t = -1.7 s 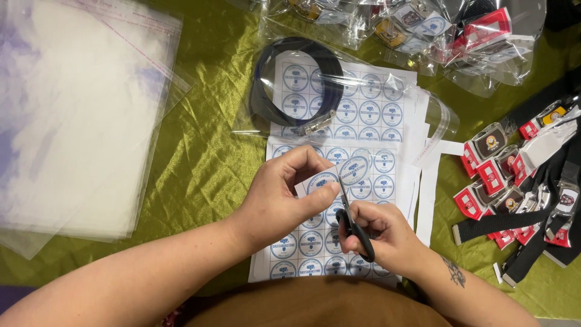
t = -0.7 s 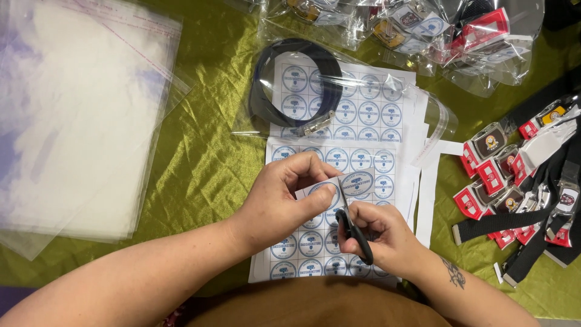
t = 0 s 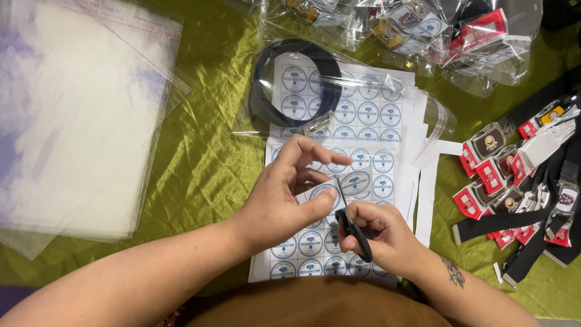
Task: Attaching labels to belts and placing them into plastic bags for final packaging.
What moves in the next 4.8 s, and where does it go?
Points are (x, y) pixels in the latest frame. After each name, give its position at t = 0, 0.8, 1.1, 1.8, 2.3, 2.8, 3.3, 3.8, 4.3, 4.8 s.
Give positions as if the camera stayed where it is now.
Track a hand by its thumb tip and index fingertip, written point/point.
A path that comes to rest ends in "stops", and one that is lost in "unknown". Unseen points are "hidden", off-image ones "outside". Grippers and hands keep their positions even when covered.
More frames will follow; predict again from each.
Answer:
black-handled scissors: (348, 216) (345, 217) (367, 188) (363, 182) stops
clear plastic bag with coiled black belt: (313, 92) (313, 92) (313, 92) (313, 92) (316, 98) (315, 96) (315, 99) (313, 99) (314, 101) (319, 104)
cut-out blue logo label: (355, 183) (352, 178) (329, 148) (476, 167) (383, 115) (329, 117) (308, 123) (297, 128) (289, 134) (289, 137)
cut-out blue logo label: (320, 195) (312, 189) (320, 184) stops
left hand: (329, 194)/(324, 167) (317, 196)/(355, 161) (311, 155)/(324, 130) (302, 152)/(317, 109) (292, 150)/(286, 72) (308, 151)/(288, 75) (310, 151)/(289, 78) (310, 153)/(290, 79) (308, 151)/(292, 83) (311, 158)/(293, 83)
right hand: (343, 242)/(349, 239) (337, 241)/(353, 237) (377, 208)/(386, 186) (466, 170)/(483, 165) (393, 122)/(379, 115) (338, 122)/(337, 118) (324, 121)/(316, 127) (315, 128)/(313, 124) (319, 140)/(295, 132) (370, 127)/(347, 113)

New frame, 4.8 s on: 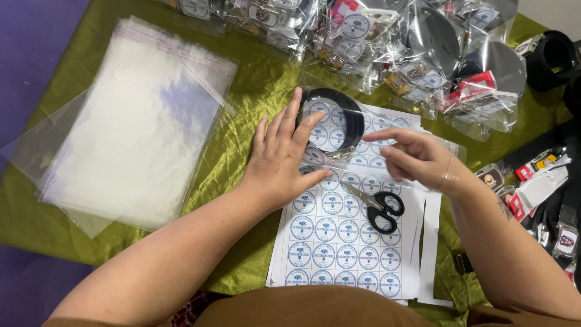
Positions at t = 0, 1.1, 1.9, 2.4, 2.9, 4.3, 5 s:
clear plastic bag with coiled black belt: (343, 130) (345, 185) (347, 183) (373, 163) (375, 167) (362, 184) (368, 151)
cut-out blue logo label: (314, 156) (379, 180) (380, 198) hidden hidden (390, 200) (377, 190)
left hand: (331, 176)/(322, 113) (319, 146)/(319, 136) (308, 138)/(307, 143) (317, 146)/(318, 145) (321, 152)/(324, 149) (309, 161)/(298, 178) (345, 169)/(344, 129)
right hand: (384, 153)/(364, 141) (392, 165)/(382, 159) (394, 165)/(391, 167) (439, 172)/(435, 171) (435, 180)/(438, 175) (411, 197)/(403, 186) (401, 168)/(386, 161)

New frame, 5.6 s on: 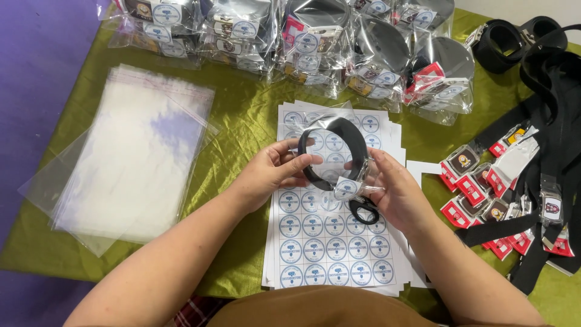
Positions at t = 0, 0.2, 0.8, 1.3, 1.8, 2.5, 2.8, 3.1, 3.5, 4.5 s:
clear plastic bag with coiled black belt: (333, 153) (334, 154) (356, 132) (390, 33) (387, 40) (389, 47) stops
cut-out blue logo label: (346, 189) (339, 193) (356, 174) (387, 51) (389, 56) stops
black belt with yellow buckle and red tag: (514, 163) (514, 163) (514, 163) (514, 163) (514, 163) (514, 163) (514, 163) (514, 163) (518, 159) (395, 165)
left hand: (313, 157)/(315, 142) (311, 158)/(310, 142) (307, 151)/(296, 126) (296, 148)/(290, 123) (299, 151)/(296, 128) (318, 211)/(316, 155) (315, 198)/(311, 149) (315, 196)/(309, 147) (314, 196)/(308, 148) (328, 208)/(338, 178)
right hand: (379, 155)/(358, 151) (363, 165)/(351, 157) (386, 147)/(380, 133) (418, 38)/(429, 33) (413, 45)/(424, 39) (478, 156)/(475, 147) (489, 167)/(477, 147) (480, 169)/(455, 136) (501, 156)/(537, 133) (373, 195)/(392, 153)

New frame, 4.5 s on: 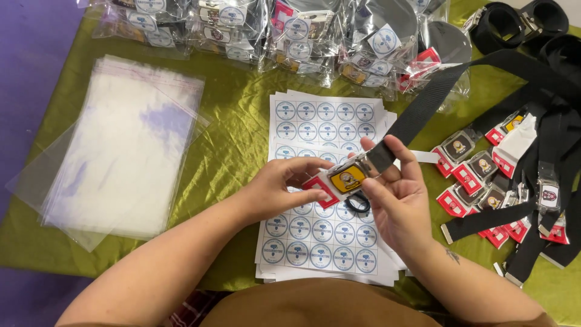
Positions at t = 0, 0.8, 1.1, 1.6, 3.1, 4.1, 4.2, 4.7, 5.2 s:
black belt with yellow buckle and red tag: (386, 153) (378, 161) (382, 160) (393, 158) (365, 181) (369, 172) (365, 172) (345, 158) (351, 177)
left hand: (323, 199)/(333, 168) (294, 157)/(311, 147) (294, 156)/(308, 143) (283, 143)/(298, 129) (332, 201)/(340, 173) (326, 185)/(326, 177) (321, 183)/(321, 177) (252, 147)/(261, 153) (338, 195)/(336, 178)
right hand: (368, 185)/(387, 142) (345, 167)/(342, 163) (345, 162)/(340, 162) (351, 158)/(343, 159) (328, 191)/(335, 186) (332, 184)/(331, 178) (331, 185)/(329, 180) (361, 162)/(360, 156) (342, 187)/(338, 183)

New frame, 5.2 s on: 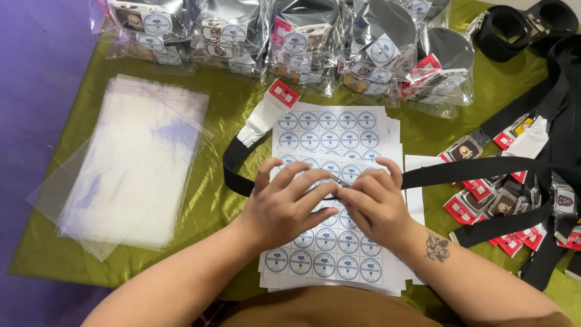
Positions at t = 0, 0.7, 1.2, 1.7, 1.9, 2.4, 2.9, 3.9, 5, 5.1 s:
black belt with yellow buckle and red tag: (338, 189) (318, 186) (271, 176) (230, 161) (215, 160) (247, 160) (254, 169) (265, 177) (288, 184) (290, 182)
left hand: (336, 204)/(333, 188) (325, 185)/(314, 183) (315, 179)/(307, 179) (317, 178)/(297, 181) (246, 161)/(242, 179) (312, 200)/(296, 200) (315, 197)/(303, 198) (311, 178)/(316, 172) (314, 188)/(314, 177) (307, 189)/(305, 172)
right hand: (341, 196)/(337, 192) (343, 185)/(336, 179) (344, 184)/(337, 175) (346, 184)/(341, 176) (361, 171)/(356, 158) (382, 238)/(374, 244) (374, 160)/(380, 141) (360, 185)/(359, 177) (318, 136)/(327, 128) (318, 135)/(324, 120)

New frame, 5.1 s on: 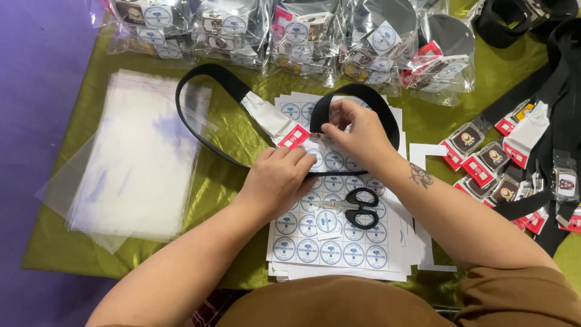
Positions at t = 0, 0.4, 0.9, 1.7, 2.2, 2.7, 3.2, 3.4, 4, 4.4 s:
black belt with yellow buckle and red tag: (295, 173) (300, 175) (312, 175) (315, 173) (323, 175) (329, 173) (336, 164) (338, 162) (341, 155) (331, 144)
left hand: (313, 179)/(310, 162) (314, 177)/(320, 147) (311, 175)/(305, 172) (307, 174)/(303, 170) (311, 178)/(307, 175) (315, 180)/(311, 177) (317, 183)/(311, 180) (316, 182)/(308, 177) (273, 133)/(249, 101) (281, 153)/(300, 137)
right hand: (322, 125)/(327, 111) (368, 169)/(356, 169) (374, 180)/(366, 175) (377, 183)/(373, 158) (359, 198)/(358, 168) (354, 199)/(354, 166) (346, 199)/(343, 168) (370, 181)/(363, 178) (344, 186)/(333, 154) (353, 181)/(342, 178)

